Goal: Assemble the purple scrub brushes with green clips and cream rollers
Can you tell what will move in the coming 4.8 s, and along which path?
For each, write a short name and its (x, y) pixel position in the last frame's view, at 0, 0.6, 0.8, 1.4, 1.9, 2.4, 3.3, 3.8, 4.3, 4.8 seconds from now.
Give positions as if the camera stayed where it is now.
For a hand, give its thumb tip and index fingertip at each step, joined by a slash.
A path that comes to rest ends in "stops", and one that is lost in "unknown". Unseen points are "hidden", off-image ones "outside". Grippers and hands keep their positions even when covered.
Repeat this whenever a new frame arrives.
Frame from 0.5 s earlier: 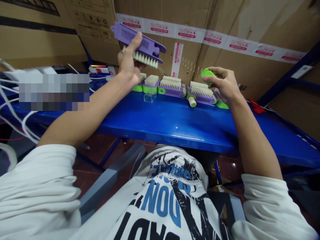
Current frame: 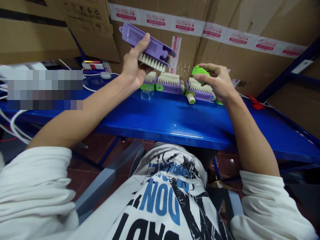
purple scrub brush: (147, 49) (168, 64) (166, 59) (170, 61) (170, 64) (178, 90) (179, 94) (180, 96) (179, 97) (178, 98)
green clip with spring: (200, 73) (191, 78) (194, 72) (199, 75) (192, 77) (181, 108) hidden hidden hidden hidden
cream roller: (190, 98) (190, 98) (190, 98) (190, 98) (190, 98) (190, 90) (186, 61) (186, 63) (185, 65) (184, 66)
left hand: (150, 35)/(149, 43) (170, 61)/(165, 64) (168, 55)/(164, 62) (172, 62)/(170, 61) (174, 66)/(165, 61) (188, 101)/(179, 67) (181, 69)/(182, 72) (183, 79)/(174, 68) (184, 79)/(177, 67) (189, 76)/(190, 66)
right hand: (192, 75)/(195, 68) (187, 71)/(183, 64) (187, 65)/(183, 62) (187, 70)/(185, 57) (194, 59)/(195, 47) (185, 98)/(187, 92) (186, 64)/(187, 59) (189, 64)/(188, 61) (185, 67)/(187, 62) (187, 86)/(193, 66)

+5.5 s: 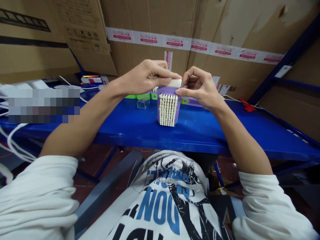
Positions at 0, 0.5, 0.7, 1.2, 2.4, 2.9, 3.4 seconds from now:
purple scrub brush: (169, 107) (173, 103) (173, 103) (170, 104) (256, 70) (238, 92) (229, 103)
green clip with spring: hidden hidden hidden hidden (244, 83) (235, 101) (230, 112)
clear plastic cap: (143, 103) (143, 103) (140, 106) (170, 65) hidden hidden hidden
left hand: (175, 82)/(181, 82) (152, 91)/(141, 92) (149, 104)/(143, 95) (169, 62)/(171, 59) (144, 73)/(137, 67) (132, 80)/(125, 84) (132, 84)/(127, 84)
right hand: (176, 96)/(180, 81) (178, 91)/(177, 80) (179, 91)/(176, 74) (176, 94)/(183, 52) (245, 42)/(228, 50) unknown

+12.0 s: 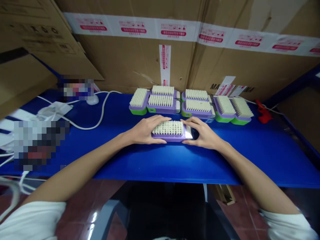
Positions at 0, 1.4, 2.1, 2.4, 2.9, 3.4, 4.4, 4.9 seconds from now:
clear plastic cap: (190, 132) (192, 131) (191, 137) (193, 133) (197, 136) (197, 132) (197, 131) (198, 135)
left hand: (165, 141)/(170, 120) (162, 127)/(165, 121) (165, 126)/(164, 124) (163, 126)/(165, 123) (164, 127)/(165, 125) (163, 129)/(171, 116) (167, 140)/(170, 119) (167, 141)/(172, 122)
right hand: (181, 143)/(177, 121) (183, 134)/(186, 127) (186, 135)/(178, 123) (178, 138)/(186, 126) (179, 140)/(189, 130) (180, 141)/(191, 131) (184, 141)/(187, 126) (180, 145)/(192, 129)

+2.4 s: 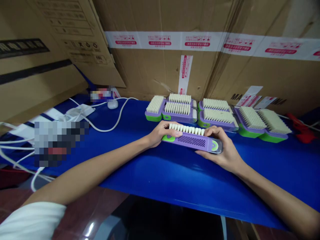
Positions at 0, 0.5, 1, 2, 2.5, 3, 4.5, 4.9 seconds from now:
purple scrub brush: (190, 137) (194, 139) (192, 139) (193, 137) (194, 142) (190, 143) (201, 137) (193, 137)
clear plastic cap: (216, 146) (221, 150) (222, 147) (224, 145) (224, 151) (219, 149) (232, 137) (220, 138)
left hand: (181, 134)/(182, 131) (182, 135)/(182, 133) (183, 138)/(189, 125) (184, 151)/(190, 127) (185, 152)/(191, 132) (185, 146)/(188, 130) (186, 152)/(192, 120) (182, 149)/(190, 122)
right hand: (197, 150)/(207, 137) (198, 153)/(211, 142) (199, 154)/(213, 143) (206, 155)/(208, 138) (201, 159)/(215, 141) (202, 155)/(213, 136) (210, 151)/(217, 132) (203, 149)/(212, 135)

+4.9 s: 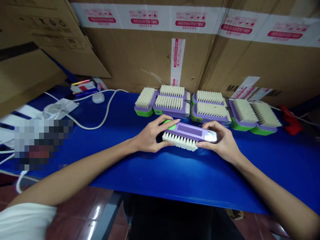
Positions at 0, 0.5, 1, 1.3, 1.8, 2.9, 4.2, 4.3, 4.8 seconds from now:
purple scrub brush: (185, 135) (185, 134) (184, 136) (183, 137) (177, 130) (171, 139) (173, 136) (173, 133) (172, 138)
clear plastic cap: (210, 136) (216, 135) (214, 139) (214, 143) (217, 139) (221, 157) stops
left hand: (174, 146)/(181, 119) (174, 146)/(182, 120) (174, 146)/(181, 120) (173, 147)/(182, 122) (169, 137)/(173, 115) (181, 152)/(193, 150) (170, 135)/(163, 119) (170, 133)/(161, 118) (166, 130)/(156, 124)
right hand: (194, 146)/(204, 131) (194, 148)/(206, 133) (194, 144)/(206, 133) (193, 148)/(206, 134) (197, 144)/(208, 131) (193, 155)/(183, 138) (178, 112)/(169, 109) (177, 114)/(169, 109) (168, 129)/(163, 117)

